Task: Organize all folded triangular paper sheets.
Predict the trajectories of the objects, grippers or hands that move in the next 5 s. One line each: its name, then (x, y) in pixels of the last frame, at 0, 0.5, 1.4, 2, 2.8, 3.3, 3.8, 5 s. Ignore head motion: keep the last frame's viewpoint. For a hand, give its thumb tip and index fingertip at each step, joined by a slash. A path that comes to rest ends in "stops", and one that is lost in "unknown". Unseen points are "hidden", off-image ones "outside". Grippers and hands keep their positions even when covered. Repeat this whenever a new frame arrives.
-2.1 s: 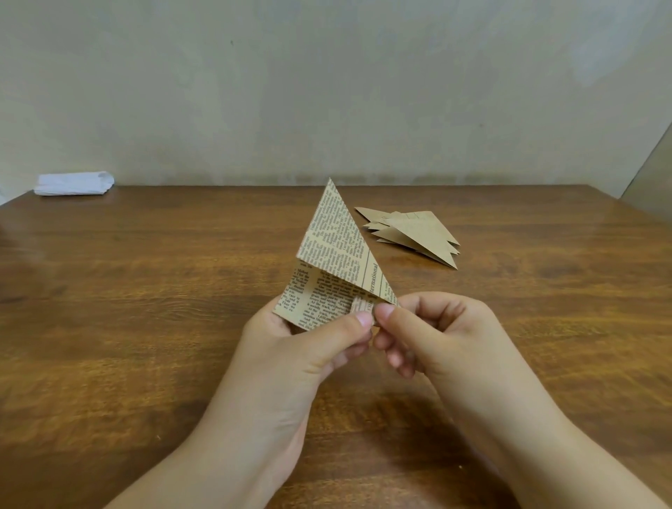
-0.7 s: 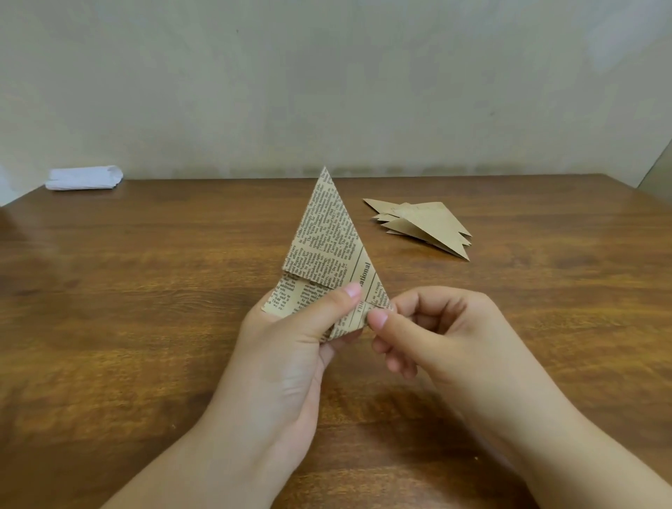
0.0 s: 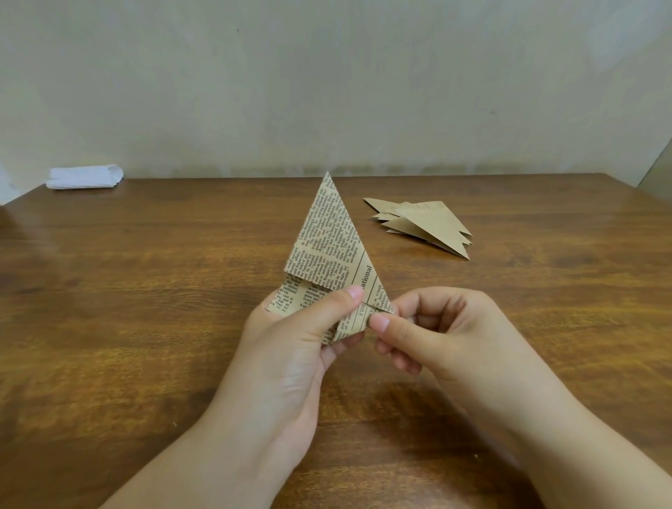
folded newsprint paper triangle: (330, 268) (331, 270) (335, 266) (347, 285) (363, 337) (361, 336) (361, 344) (359, 348)
left hand: (364, 295)/(355, 262) (365, 298)/(359, 268) (383, 308)/(378, 279) (385, 340)/(357, 289) (386, 374)/(395, 373) (383, 367)/(371, 381) (368, 376)/(372, 385) (375, 387)/(364, 374)
right hand: (373, 323)/(370, 340) (373, 321)/(365, 335) (370, 311)/(373, 332) (372, 333)/(394, 367) (381, 373)/(389, 373) (368, 381)/(379, 385) (383, 382)/(392, 391) (386, 382)/(382, 370)

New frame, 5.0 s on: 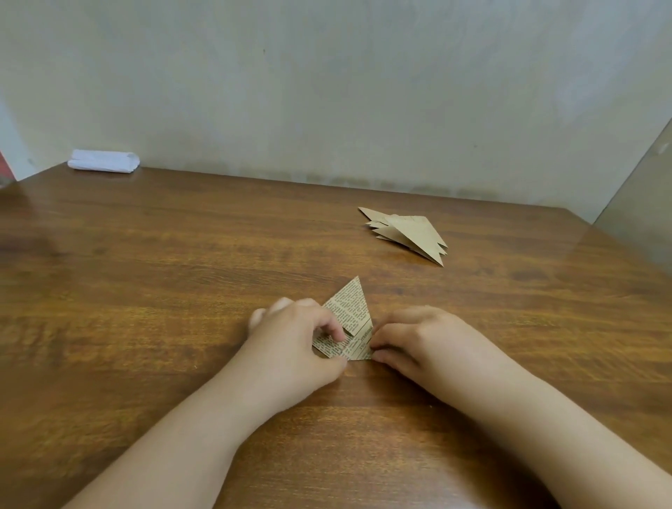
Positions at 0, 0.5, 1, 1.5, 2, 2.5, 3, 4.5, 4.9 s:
left hand: (357, 352)/(350, 341) (357, 347)/(364, 313) (352, 351)/(360, 335) (323, 324)/(348, 321) (338, 309)/(339, 291) (356, 331)/(355, 336) (335, 327)/(356, 313) (317, 336)/(335, 331) (312, 334)/(318, 313)
right hand: (367, 350)/(363, 343) (366, 355)/(375, 331) (367, 345)/(372, 353) (369, 350)/(361, 345) (371, 329)/(386, 343) (361, 327)/(374, 339) (373, 325)/(389, 331) (377, 337)/(388, 348) (383, 338)/(396, 348)

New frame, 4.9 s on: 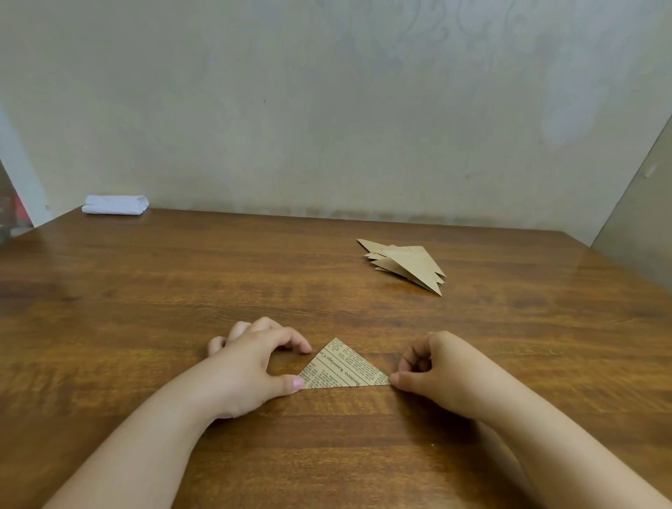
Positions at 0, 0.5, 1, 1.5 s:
folded newsprint paper triangle: (340, 369) (342, 358) (351, 363) (422, 262)
left hand: (312, 371)/(317, 350) (324, 358)/(329, 343) (331, 353)/(335, 344) (322, 306)/(326, 295)
right hand: (383, 373)/(396, 383) (358, 369)/(379, 363) (359, 385)/(370, 357) (446, 273)/(448, 276)

